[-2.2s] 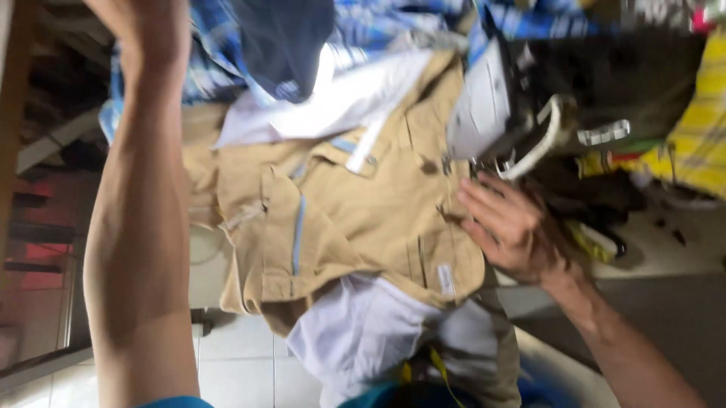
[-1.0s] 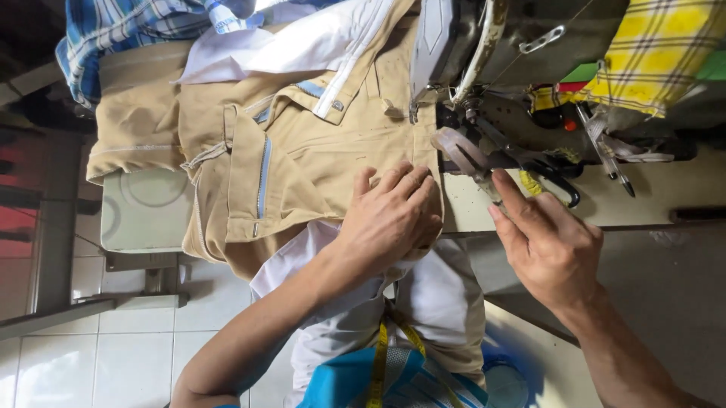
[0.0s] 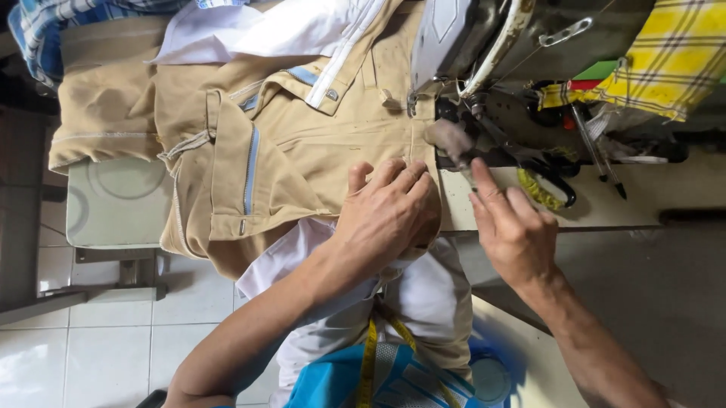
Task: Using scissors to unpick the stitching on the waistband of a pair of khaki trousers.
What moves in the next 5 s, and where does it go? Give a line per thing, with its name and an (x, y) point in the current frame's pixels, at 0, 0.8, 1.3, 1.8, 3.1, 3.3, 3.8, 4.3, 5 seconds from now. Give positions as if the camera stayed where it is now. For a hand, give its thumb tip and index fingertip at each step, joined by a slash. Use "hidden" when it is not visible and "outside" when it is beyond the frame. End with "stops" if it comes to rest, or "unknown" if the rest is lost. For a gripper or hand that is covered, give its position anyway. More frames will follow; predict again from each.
small worn metal hammer: (467, 165) (449, 146) (465, 162) (456, 152) (547, 143) (570, 138) (575, 168) stops
left hand: (428, 209)/(426, 179) (430, 212)/(428, 176) (425, 215)/(427, 190) (426, 214)/(423, 191) (463, 261)/(421, 221) (416, 241)/(419, 221) (417, 246)/(420, 255) (352, 216)/(356, 220) (329, 159)/(323, 162)
right hand: (480, 196)/(479, 166) (460, 186)/(455, 151) (470, 204)/(470, 170) (464, 185)/(460, 152) (549, 178)/(569, 149) (562, 167)/(585, 131) (455, 141)/(453, 128) (433, 121)/(410, 109) (434, 121)/(428, 117)

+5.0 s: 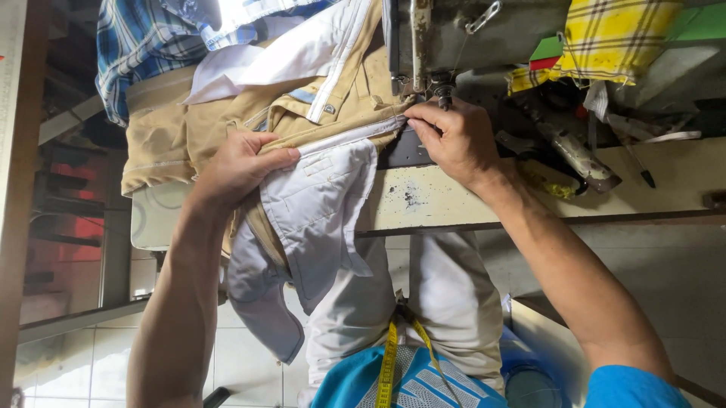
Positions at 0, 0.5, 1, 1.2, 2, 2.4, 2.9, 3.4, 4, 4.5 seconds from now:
left hand: (305, 161)/(300, 164) (367, 229)/(372, 223) (390, 235)/(403, 212) (387, 228)/(399, 210) (387, 224)/(394, 210) (368, 179)/(366, 202) (360, 127)/(367, 178) (422, 208)/(431, 198) (391, 174)/(401, 152) (391, 184)/(397, 142)
right hand: (412, 120)/(405, 116) (427, 119)/(414, 110) (428, 118)/(409, 119) (421, 106)/(417, 121) (421, 117)/(400, 121) (411, 120)/(398, 124) (425, 121)/(441, 130) (434, 148)/(411, 144) (415, 166)/(410, 135) (412, 172)/(406, 130)

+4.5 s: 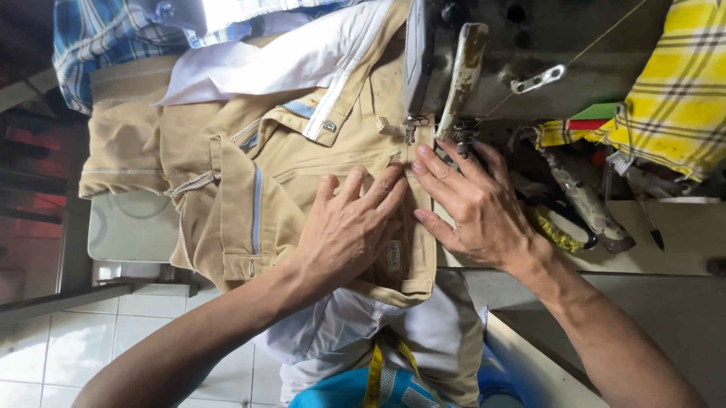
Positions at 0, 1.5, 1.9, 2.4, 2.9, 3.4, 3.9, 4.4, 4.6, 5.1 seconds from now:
khaki trousers: (286, 172) (284, 167) (286, 166) (289, 160) (289, 157) (285, 161) (283, 166) (285, 160) (283, 159) (249, 164)
left hand: (392, 224)/(404, 180) (392, 209)/(405, 161) (393, 208)/(401, 161) (394, 204)/(404, 158) (394, 202)/(402, 154) (322, 165)/(318, 118) (414, 250)/(412, 233) (409, 255)/(417, 230) (398, 220)/(398, 207) (405, 156)/(389, 184)
right hand: (416, 213)/(414, 166) (414, 195)/(418, 151) (417, 193)/(416, 147) (418, 187)/(420, 140) (419, 183)/(417, 139) (429, 250)/(405, 203) (424, 243)/(418, 232) (415, 164)/(405, 157) (405, 165)/(407, 155) (419, 153)/(428, 166)

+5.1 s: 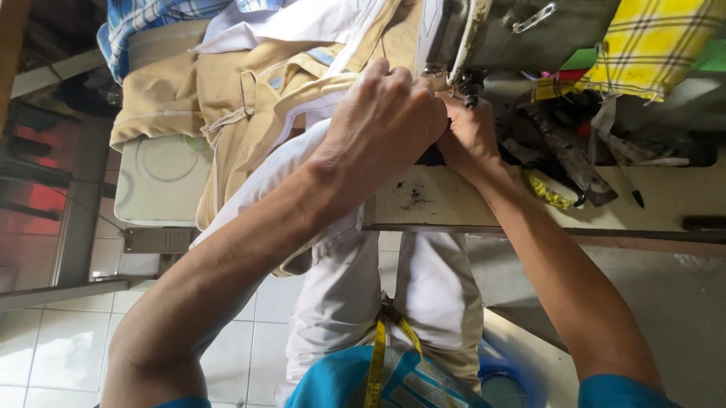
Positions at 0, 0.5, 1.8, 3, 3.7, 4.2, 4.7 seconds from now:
khaki trousers: (284, 113) (276, 115) (306, 120) (317, 113) (318, 105) stops
left hand: (423, 101)/(409, 126) (368, 79)/(364, 99) (425, 204)/(433, 180) (410, 125)/(409, 128) (400, 141)/(409, 137) (379, 154)/(419, 123) (380, 142)/(416, 118)
right hand: (431, 113)/(438, 126) (433, 127)/(446, 113) (458, 134)/(456, 128) (439, 154)/(439, 139) (429, 160)/(432, 139) (419, 162)/(424, 133) (414, 159)/(421, 132)

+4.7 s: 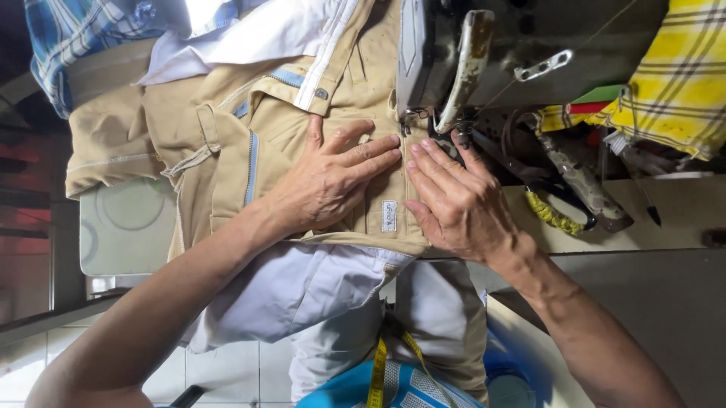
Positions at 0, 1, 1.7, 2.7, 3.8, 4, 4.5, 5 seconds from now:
khaki trousers: (281, 145) (279, 131) (283, 126) (278, 135) (272, 116) (273, 115) (267, 109) (262, 104)
left hand: (361, 181)/(400, 153) (362, 165)/(399, 140) (363, 155)/(401, 132) (381, 198)/(404, 174) (360, 169)/(399, 150) (359, 164)/(400, 147) (356, 152)/(398, 136) (351, 142)/(395, 125)
right hand: (401, 203)/(407, 168) (406, 186)/(411, 153) (410, 175)/(416, 147) (434, 202)/(415, 188) (434, 194)/(403, 164) (433, 189)/(406, 160) (433, 187)/(405, 153) (466, 218)/(453, 183)

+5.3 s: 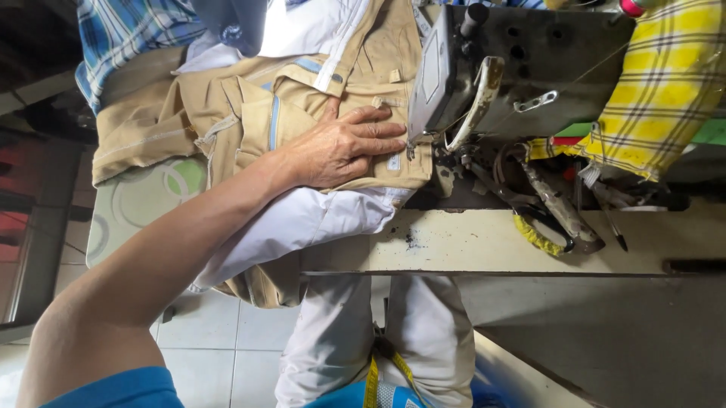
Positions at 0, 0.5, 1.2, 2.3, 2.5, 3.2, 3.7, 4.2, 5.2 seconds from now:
khaki trousers: (295, 116) (282, 133) (229, 157) (237, 158) (237, 158) (239, 157) (244, 162) (256, 159) (213, 186)
scissors with yellow-wrapped handle: (525, 212) (525, 212) (527, 205) (484, 236) (447, 236) (436, 222) (450, 235) (428, 224) (459, 222)
left hand: (364, 159)/(407, 147) (347, 187)/(390, 165) (320, 208)/(348, 175) (404, 143)/(393, 177) (406, 144)/(383, 179) (378, 139)/(374, 141) (341, 148)/(344, 153) (360, 148)/(354, 141) (255, 201)/(284, 188)
right hand: (542, 241)/(544, 220) (520, 230)/(519, 224) (566, 239)/(558, 210) (505, 265)/(511, 245) (463, 258)/(464, 229) (457, 243)/(458, 217) (454, 253)/(441, 264) (432, 245)/(432, 241) (480, 244)/(489, 218)

